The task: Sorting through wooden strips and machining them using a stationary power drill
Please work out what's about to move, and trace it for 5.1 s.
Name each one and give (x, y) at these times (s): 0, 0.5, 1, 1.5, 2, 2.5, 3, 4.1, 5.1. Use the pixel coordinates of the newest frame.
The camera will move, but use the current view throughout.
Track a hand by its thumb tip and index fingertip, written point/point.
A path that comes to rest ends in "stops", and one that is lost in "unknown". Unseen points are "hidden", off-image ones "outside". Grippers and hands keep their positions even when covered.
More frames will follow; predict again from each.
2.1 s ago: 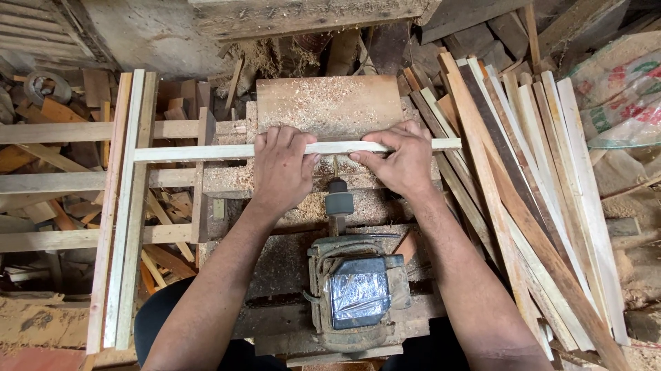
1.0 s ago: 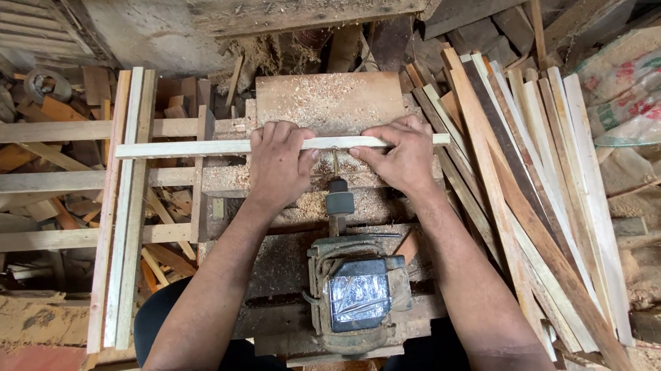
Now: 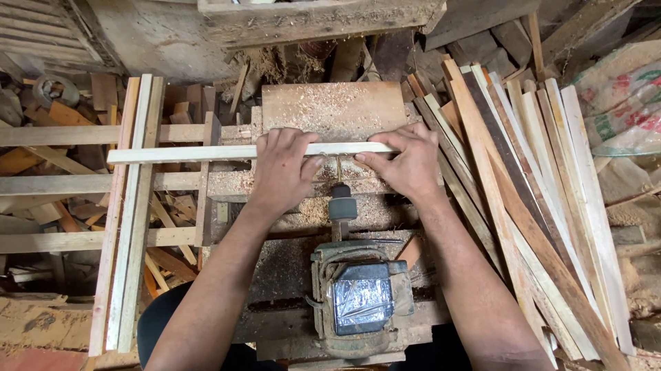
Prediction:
long pale wooden strip: (274, 150) (269, 152) (270, 152) (268, 156) (266, 150) (255, 153) (251, 156) (238, 155) (229, 151)
right hand: (360, 155)/(373, 143) (359, 156)/(374, 142) (359, 156)/(372, 143) (359, 158)/(372, 146) (365, 154)/(376, 142) (360, 159)/(371, 145) (359, 158)/(371, 147) (352, 157)/(359, 146) (356, 158)/(362, 145)

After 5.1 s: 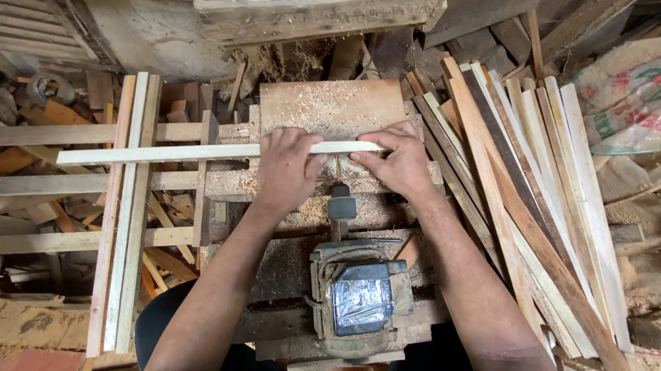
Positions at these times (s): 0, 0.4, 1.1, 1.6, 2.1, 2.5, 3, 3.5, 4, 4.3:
long pale wooden strip: (226, 151) (221, 153) (219, 155) (218, 157) (207, 153) (206, 154) (206, 155) (194, 152) (191, 157) (192, 158)

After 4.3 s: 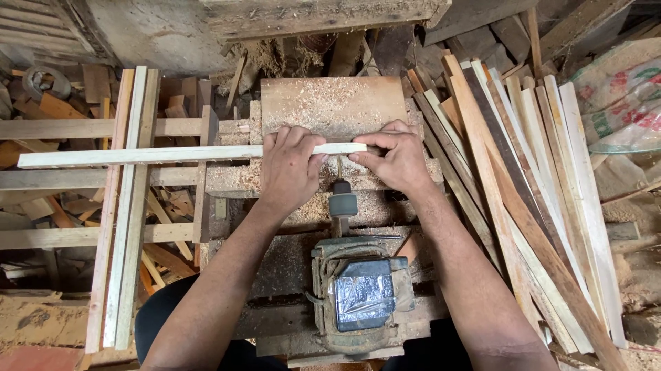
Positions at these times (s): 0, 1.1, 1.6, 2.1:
long pale wooden strip: (193, 154) (179, 150) stops

